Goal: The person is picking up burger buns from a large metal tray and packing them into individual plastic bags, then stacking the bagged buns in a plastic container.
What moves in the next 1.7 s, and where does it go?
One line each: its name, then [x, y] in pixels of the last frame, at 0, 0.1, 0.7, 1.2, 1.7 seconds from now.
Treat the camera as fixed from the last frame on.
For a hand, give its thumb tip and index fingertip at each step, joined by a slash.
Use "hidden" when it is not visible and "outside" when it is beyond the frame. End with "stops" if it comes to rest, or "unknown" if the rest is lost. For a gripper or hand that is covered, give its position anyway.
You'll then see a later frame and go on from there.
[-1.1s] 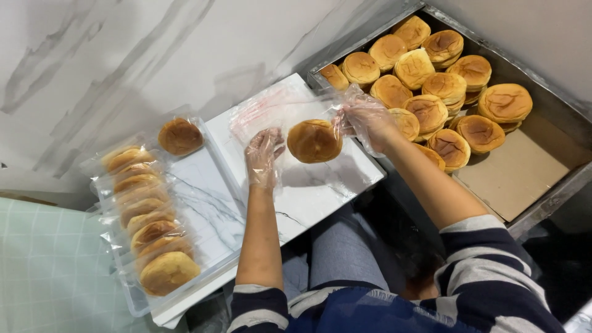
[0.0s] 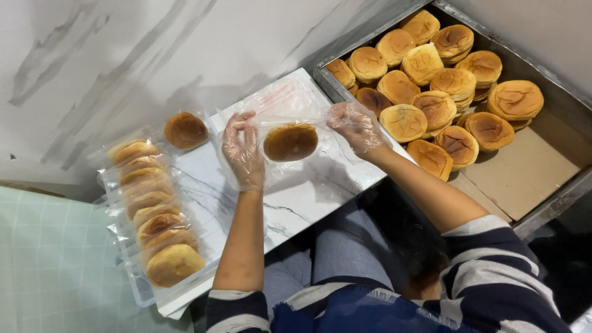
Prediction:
burger bun in clear plastic bag: [290, 142] [285, 141] [191, 126] [179, 137] [174, 141]
left hand: [253, 120]/[253, 127] [245, 121]/[245, 126] [142, 128]/[144, 131] [145, 140]/[141, 137] [126, 141]/[129, 143]
right hand: [321, 121]/[329, 115] [314, 120]/[319, 119] [206, 88]/[211, 95] [183, 108]/[184, 107] [191, 113]/[193, 113]

